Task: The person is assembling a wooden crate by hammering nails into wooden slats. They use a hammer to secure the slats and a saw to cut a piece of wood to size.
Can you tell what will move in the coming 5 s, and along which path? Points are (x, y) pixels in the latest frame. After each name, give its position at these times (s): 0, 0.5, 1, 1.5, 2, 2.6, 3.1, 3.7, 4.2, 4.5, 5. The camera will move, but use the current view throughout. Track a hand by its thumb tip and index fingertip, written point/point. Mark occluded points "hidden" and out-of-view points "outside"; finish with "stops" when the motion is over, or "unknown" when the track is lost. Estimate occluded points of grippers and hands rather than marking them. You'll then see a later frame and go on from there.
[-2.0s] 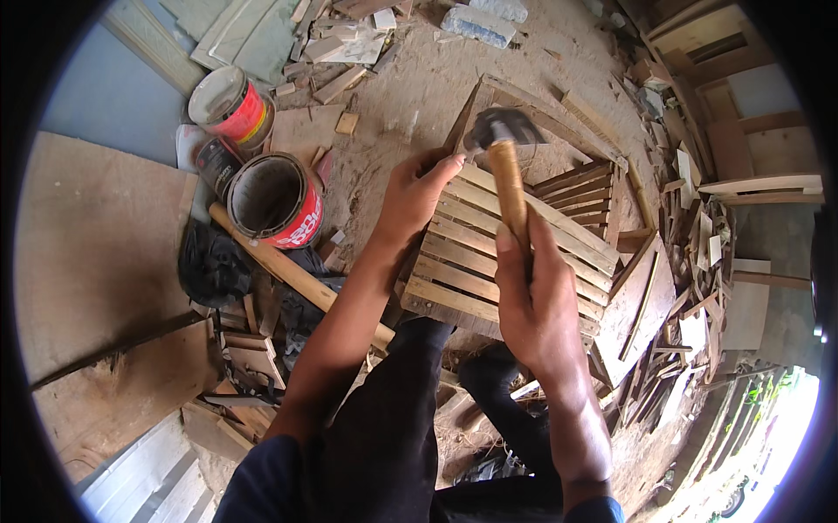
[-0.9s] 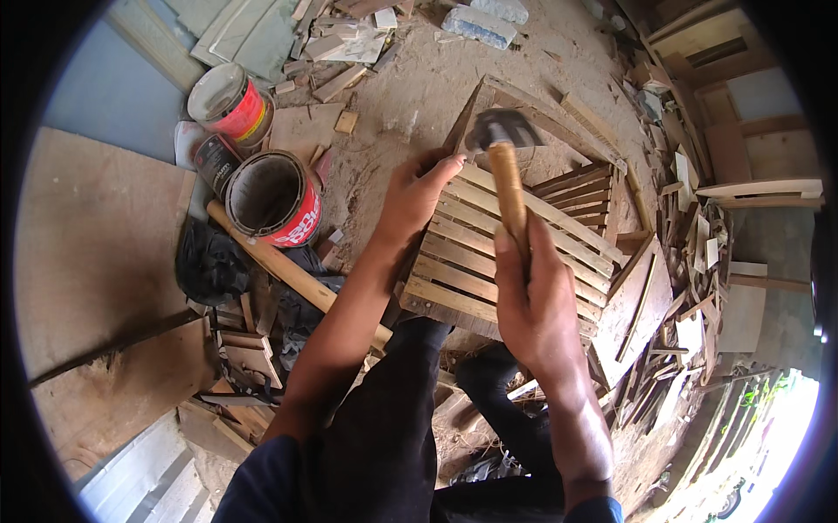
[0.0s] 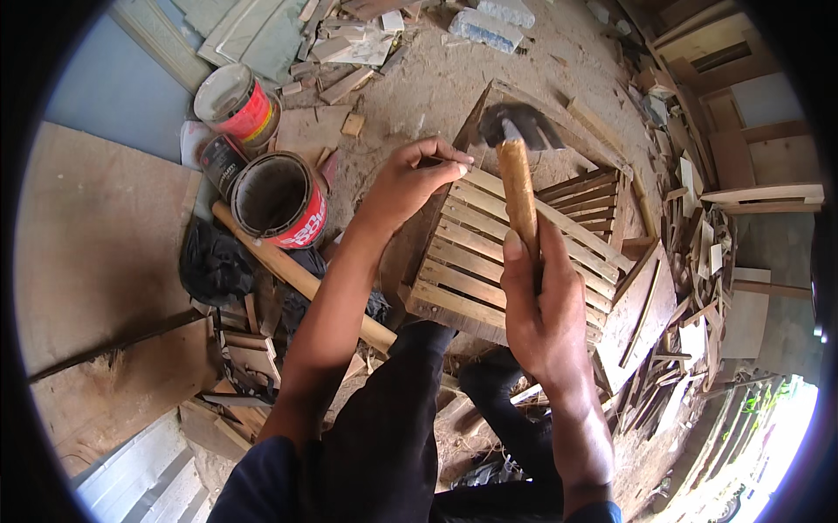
claw hammer with wooden handle: (517, 180) (506, 192) (504, 189) (509, 192) (530, 195) (527, 196) (506, 194) (513, 185) (558, 199) (586, 175) (574, 179)
left hand: (460, 170)/(462, 167) (465, 178)/(462, 161) (462, 180)/(461, 162) (461, 179)/(466, 163) (461, 177)/(461, 146) (501, 186)/(497, 183) (498, 183)/(497, 180) (497, 188)/(495, 178) (449, 158)/(458, 148) (454, 173)/(459, 161) (459, 173)/(461, 162)
right hand: (510, 250)/(518, 225) (504, 252)/(513, 240) (505, 249)/(512, 232) (516, 248)/(525, 221) (521, 252)/(524, 236) (526, 252)/(521, 238) (518, 253)/(525, 226) (521, 245)/(523, 237) (539, 253)/(542, 251) (571, 225)/(587, 218) (565, 221)/(580, 211)

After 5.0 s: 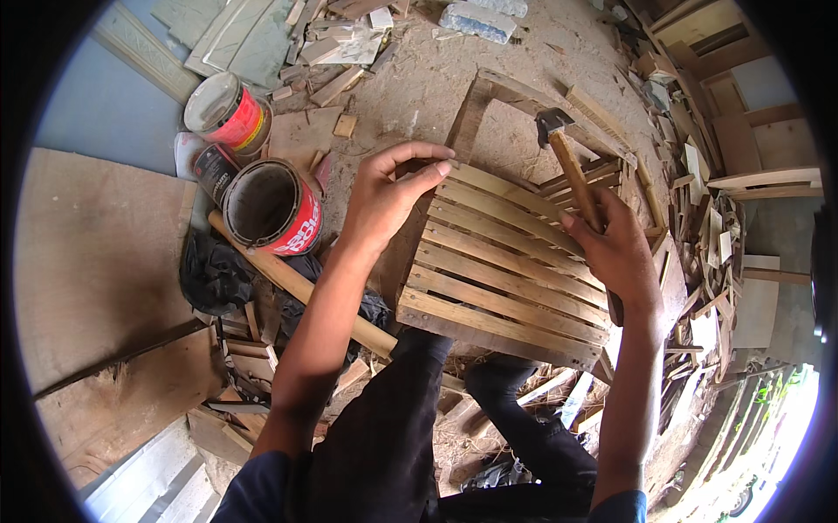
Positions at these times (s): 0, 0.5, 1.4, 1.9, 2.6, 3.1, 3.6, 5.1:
claw hammer with wooden handle: (574, 170) (573, 172) (507, 193) (533, 166) (506, 181) (514, 177) (564, 159) (500, 189)
slatted wooden crate: (508, 235) (509, 235) (503, 237) (505, 236) (510, 236) (510, 235) (510, 236) (544, 238)
left hand: (448, 170)/(450, 158) (437, 147)/(452, 150) (434, 156)/(501, 161) (443, 157)/(504, 157) (441, 158)/(502, 164) (442, 159)/(494, 165) (440, 161)/(497, 167) (436, 203)/(436, 219)
right hand: (566, 216)/(582, 203) (567, 214)/(584, 199) (515, 263)/(525, 241) (523, 257)/(537, 221) (525, 245)/(532, 242) (524, 246)/(531, 241) (525, 239)/(539, 249) (504, 283)/(526, 240)

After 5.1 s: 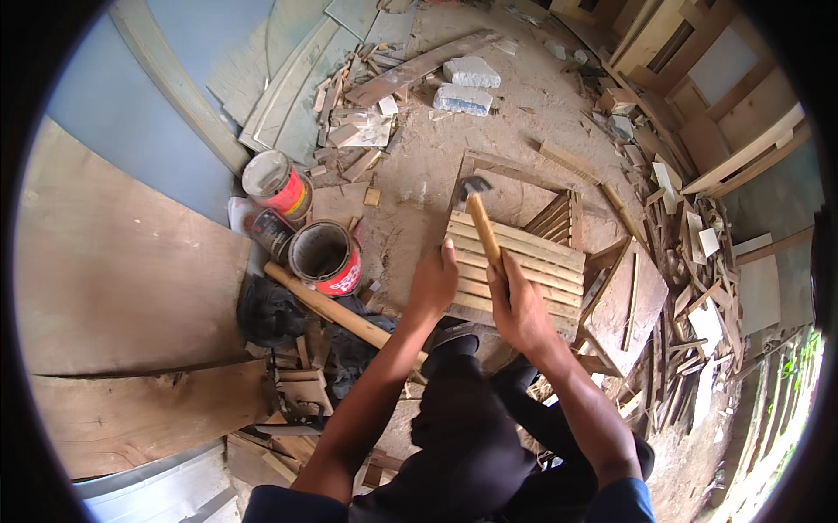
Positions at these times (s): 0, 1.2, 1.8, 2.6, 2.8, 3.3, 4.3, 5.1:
claw hammer with wooden handle: (482, 222) (503, 221) (488, 220) (492, 211) (474, 235) (479, 231) (481, 230) (486, 225)
left hand: (447, 240)/(448, 255) (446, 229)/(450, 250) stops
right hand: (493, 276)/(503, 251) (500, 259)/(513, 252) (496, 248)/(505, 246) (494, 247)/(507, 246) (484, 261)/(498, 254) (486, 265)/(500, 263) (486, 258)/(499, 255) (490, 258)/(503, 254)

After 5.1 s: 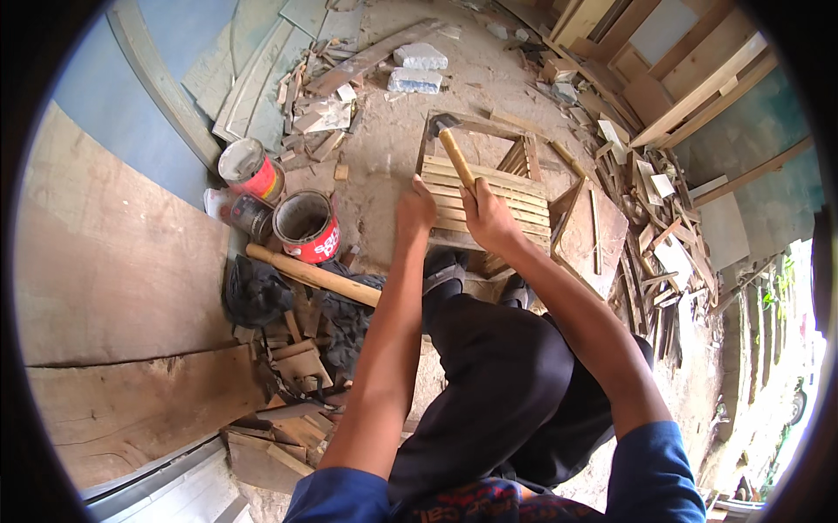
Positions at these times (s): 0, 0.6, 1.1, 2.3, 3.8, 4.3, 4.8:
claw hammer with wooden handle: (456, 154) (468, 138) (547, 119) (594, 405) hidden hidden (513, 381)
small metal nail: hidden hidden hidden hidden (670, 460) (656, 467) (616, 484)
left hand: (416, 173)/(422, 198) (417, 172)/(422, 197) (412, 171)/(404, 191) (605, 329)/(599, 320) (666, 465)/(682, 455) (688, 486)/(700, 467) (611, 499)/(633, 468)
right hand: (462, 190)/(472, 188) (469, 182)/(480, 187) (529, 150)/(529, 169) (552, 376)/(552, 378) (673, 460)/(667, 459) (543, 377)/(547, 378) (512, 398)/(517, 402)

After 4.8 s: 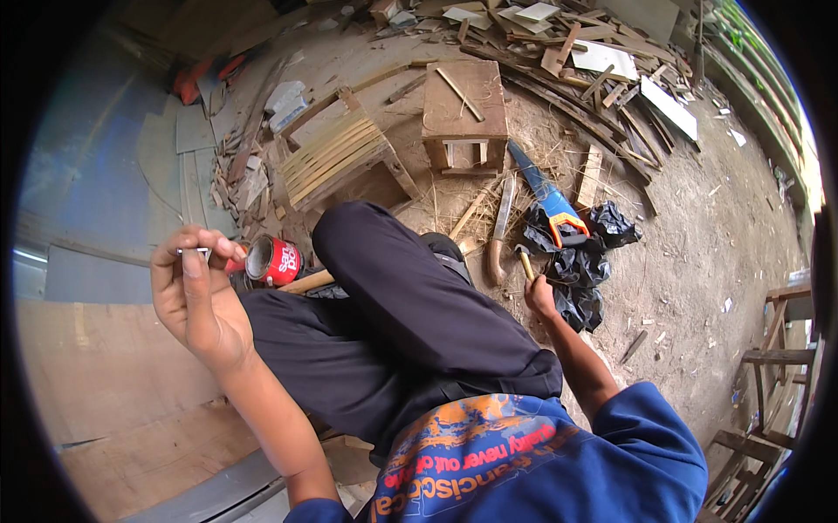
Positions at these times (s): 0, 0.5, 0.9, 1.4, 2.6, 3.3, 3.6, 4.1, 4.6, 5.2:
claw hammer with wooden handle: (528, 268) (597, 87) (480, 105) (398, 86) (389, 93) (394, 102) (397, 107) (399, 106) (392, 89) (393, 103)
small metal nail: (194, 251) (259, 113) hidden hidden hidden (358, 115) stops
left hand: (188, 260)/(189, 237) (255, 125)/(264, 112) (347, 110)/(346, 111) (347, 130)/(347, 131) (347, 131)/(346, 131) (355, 114)/(354, 114) (361, 114)/(360, 115) stops
right hand: (526, 282)/(536, 284) (591, 102)/(570, 99) (447, 119)/(455, 131) (378, 110)/(396, 105) (366, 117)/(384, 111) (366, 116)/(381, 122) (367, 114)/(379, 122) (372, 113)/(385, 122) (386, 103)/(394, 108) (388, 117)/(397, 123)

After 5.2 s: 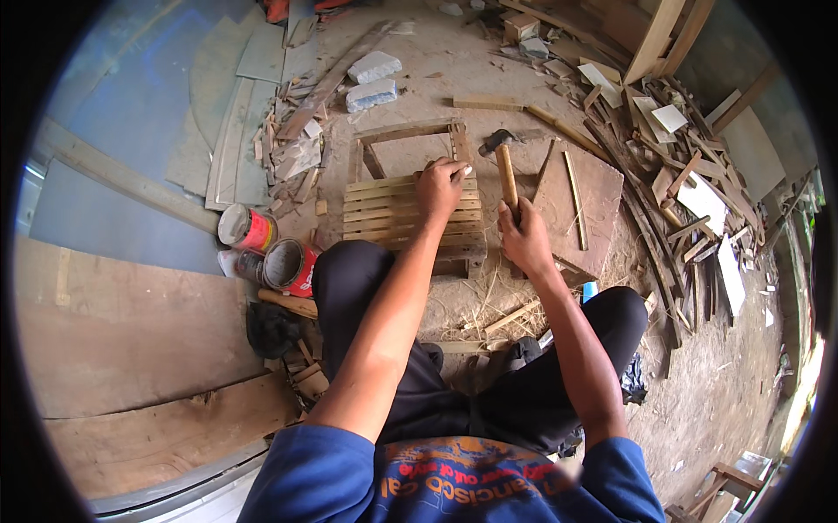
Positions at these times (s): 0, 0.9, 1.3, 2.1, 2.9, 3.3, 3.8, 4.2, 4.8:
claw hammer with wooden handle: (505, 173) (500, 178) (490, 175) (493, 165) (487, 181) (491, 179) (486, 169) (486, 157) (485, 157)
left hand: (466, 170)/(464, 164) (464, 171)/(464, 166) (464, 171)/(465, 167) (464, 173)/(463, 167) (463, 172)/(461, 167) (460, 174)/(459, 166) (477, 196)/(455, 165) stops
right hand: (500, 204)/(504, 213) (497, 212)/(504, 217) (490, 214)/(501, 216) (492, 209)/(501, 209) (493, 216)/(502, 214) (494, 221)/(503, 213) (490, 213)/(500, 205) (491, 208)/(501, 206) (490, 205)/(501, 203)

